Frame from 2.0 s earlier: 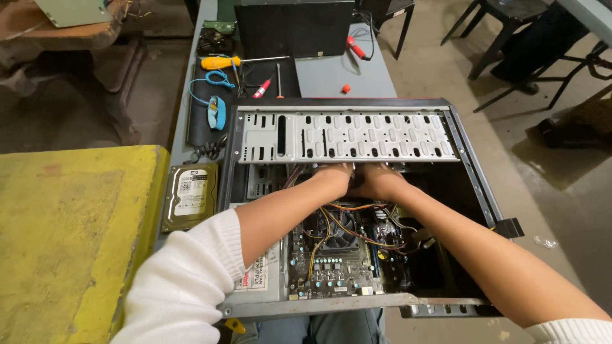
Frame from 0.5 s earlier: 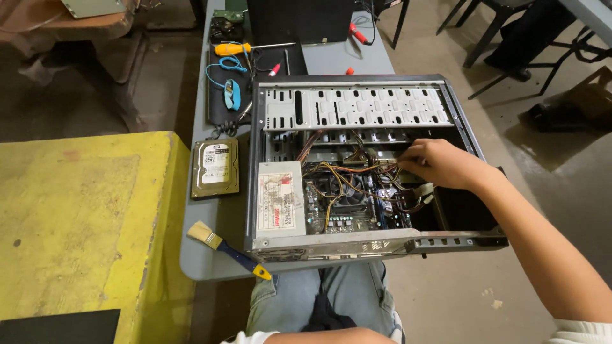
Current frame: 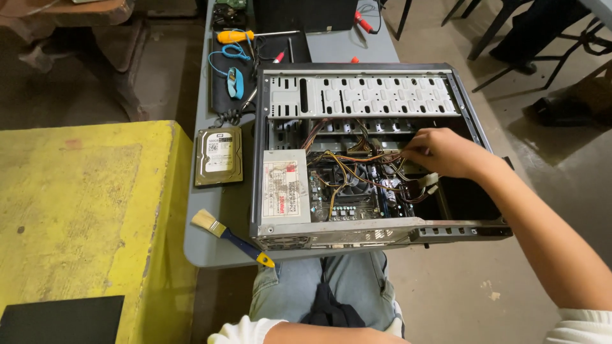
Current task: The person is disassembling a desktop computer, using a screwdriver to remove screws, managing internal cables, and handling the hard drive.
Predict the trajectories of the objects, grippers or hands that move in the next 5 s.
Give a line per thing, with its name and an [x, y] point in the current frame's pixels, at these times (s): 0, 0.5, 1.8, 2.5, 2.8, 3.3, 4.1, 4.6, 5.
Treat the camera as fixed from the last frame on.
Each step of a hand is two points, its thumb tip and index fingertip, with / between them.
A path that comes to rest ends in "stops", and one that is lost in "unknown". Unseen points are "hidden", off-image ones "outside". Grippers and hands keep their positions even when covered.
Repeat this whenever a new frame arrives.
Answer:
bundle of multicolored power cables: [375, 161] [375, 169] [394, 121] [372, 124] [370, 144] [360, 169] [380, 138] [356, 150] [357, 173]
right hand: [407, 158]/[408, 156] [401, 162]/[403, 163] [414, 132]/[399, 115] [387, 167]/[395, 138] [391, 164]/[393, 148] [389, 169]/[397, 148] [383, 166]/[391, 154] [386, 169]/[399, 159] [413, 191]/[413, 184]

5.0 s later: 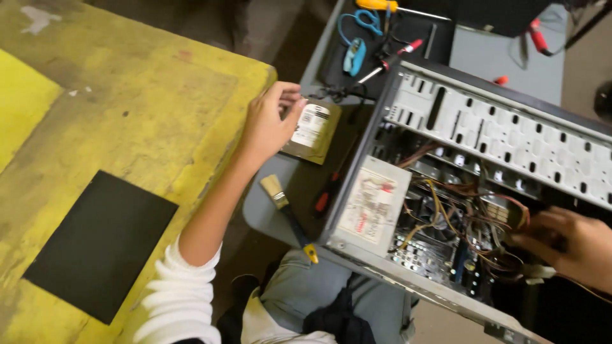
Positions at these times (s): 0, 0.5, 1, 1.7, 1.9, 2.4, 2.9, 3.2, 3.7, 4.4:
hard drive with white label: [312, 129] [308, 128] [305, 123] [332, 109] [416, 136] outside outside outside [605, 267] [584, 260]
bundle of multicolored power cables: [483, 205] [480, 208] [480, 208] [480, 208] [480, 208] [480, 208] [480, 208] [504, 210] [473, 186] [461, 190]
left hand: [301, 104]/[296, 89] [331, 155]/[295, 108] [320, 150]/[284, 108] [293, 172]/[321, 122] [372, 177]/[421, 162] outside outside [574, 259]/[580, 224] [505, 279]/[515, 249] [488, 263]/[488, 237]
right hand: [523, 245]/[526, 237] [539, 249]/[550, 226] [544, 284]/[556, 262] [551, 295]/[562, 266] [507, 312]/[539, 269] outside outside outside [596, 318]/outside outside/[611, 284]

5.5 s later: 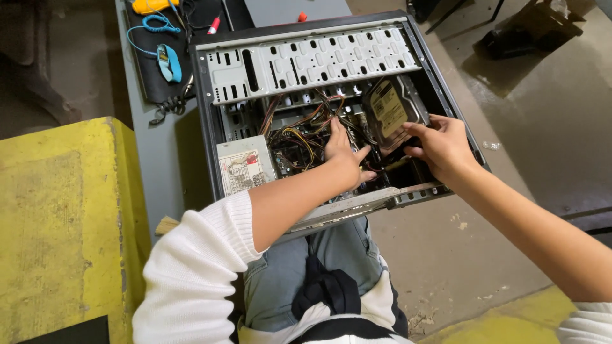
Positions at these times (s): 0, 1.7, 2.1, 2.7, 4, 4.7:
hard drive with white label: [397, 115] [392, 112] [388, 100] [388, 94] [395, 88] [385, 93]
left hand: [375, 174]/[365, 149] [371, 177]/[358, 154] [332, 124]/[351, 130] [327, 125]/[346, 132] [376, 180]/[360, 157] [380, 166]/[361, 157]
right hand: [403, 123]/[411, 120] [403, 117]/[420, 117] [394, 107]/[413, 104] [393, 105]/[412, 96] [388, 96]/[394, 106] [377, 100]/[396, 98]

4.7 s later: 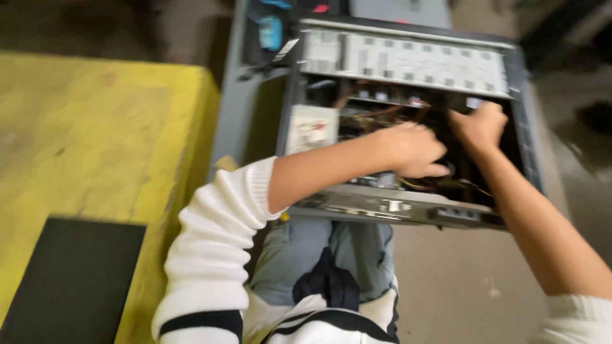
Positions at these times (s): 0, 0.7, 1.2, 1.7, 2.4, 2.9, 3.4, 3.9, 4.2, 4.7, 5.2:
hard drive with white label: [469, 103] [475, 89] [475, 98] stops
red and black screwdriver: hidden [271, 146] [268, 146] [217, 148] [436, 245] [400, 258] [371, 267] [387, 271] stops
small metal screw: hidden hidden hidden hidden hidden hidden hidden [353, 181] [349, 168] [346, 173] [342, 180]
left hand: [441, 171]/[423, 158] [259, 162]/[250, 148] [270, 166]/[261, 137] [220, 212]/[213, 169] [204, 154]/[200, 153] [241, 134]/[239, 133] [281, 187]/[270, 181] [340, 163]/[345, 168] [346, 167]/[354, 177] [341, 174]/[350, 177] [338, 179]/[346, 178]
right hand: [457, 111]/[479, 114] [458, 113]/[494, 119] [437, 259]/[439, 250] [341, 251]/[339, 238] [411, 255]/[405, 252] [384, 270]/[377, 268] [370, 291]/[356, 282] [392, 302]/[372, 273] [392, 298]/[372, 269] [386, 297]/[372, 268] [381, 297]/[388, 263]

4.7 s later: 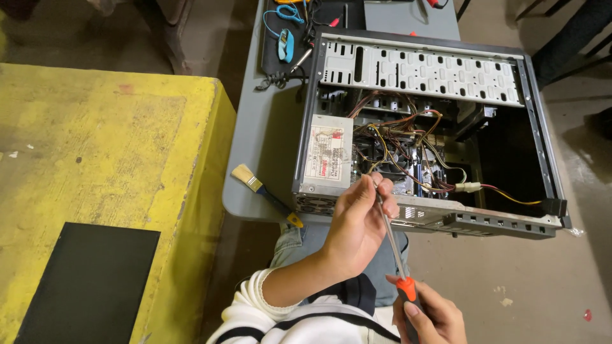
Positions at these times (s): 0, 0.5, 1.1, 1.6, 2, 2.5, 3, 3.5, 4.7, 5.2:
hard drive with white label: [479, 118] [479, 118] [479, 118] [479, 118] [479, 118] [479, 118] [479, 118] [479, 118] [512, 121] [511, 123]
red and black screwdriver: [404, 280] [406, 280] [411, 278] [422, 281] [430, 280] [590, 229] outside outside outside outside
small metal screw: [374, 182] [371, 188] [389, 201] [410, 197] [414, 195] [600, 124] outside outside outside outside
left hand: [370, 182]/[377, 185] [367, 186]/[374, 186] [387, 199]/[394, 201] [408, 208]/[413, 197] [415, 203]/[430, 188] [317, 101]/[314, 84] outside [562, 67]/[536, 67] [524, 118]/[514, 119] [525, 121]/[515, 123]
right hand: [408, 310]/[392, 280] [403, 309]/[409, 274] [400, 305]/[412, 278] [408, 303]/[419, 277] [416, 301]/[429, 275] [564, 252]/[581, 225] outside outside outside outside

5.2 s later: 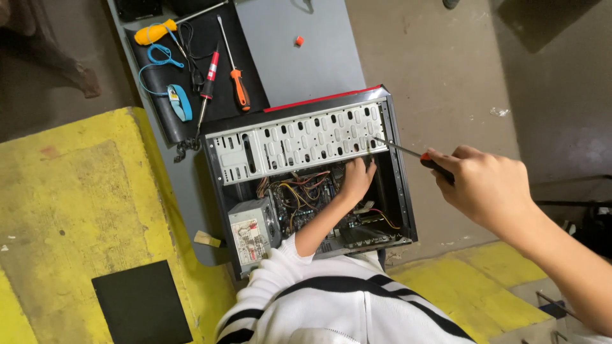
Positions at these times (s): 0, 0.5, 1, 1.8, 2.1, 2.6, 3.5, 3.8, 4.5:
red and black screwdriver: [425, 158] [410, 150] [404, 144] [387, 128] [387, 129] [378, 129] [385, 138] [379, 133] [381, 139]
small metal screw: [374, 138] [363, 134] [361, 133] [356, 134] [355, 135] [349, 138] [350, 143] [353, 141] [348, 149]
left hand: [372, 165]/[367, 165] [371, 165]/[368, 166] [371, 165]/[366, 172] [371, 167]/[366, 174] [371, 167]/[367, 174] [371, 168]/[367, 175] [370, 168]/[367, 173] [369, 168]/[365, 169] [368, 169]/[364, 177]
right hand: [443, 167]/[436, 149] [423, 154]/[419, 142] [421, 148]/[413, 135] [412, 135]/[418, 112] [389, 114]/[427, 108] [388, 133]/[402, 111] [414, 130]/[414, 110] [382, 131]/[403, 117] [387, 124]/[415, 120]

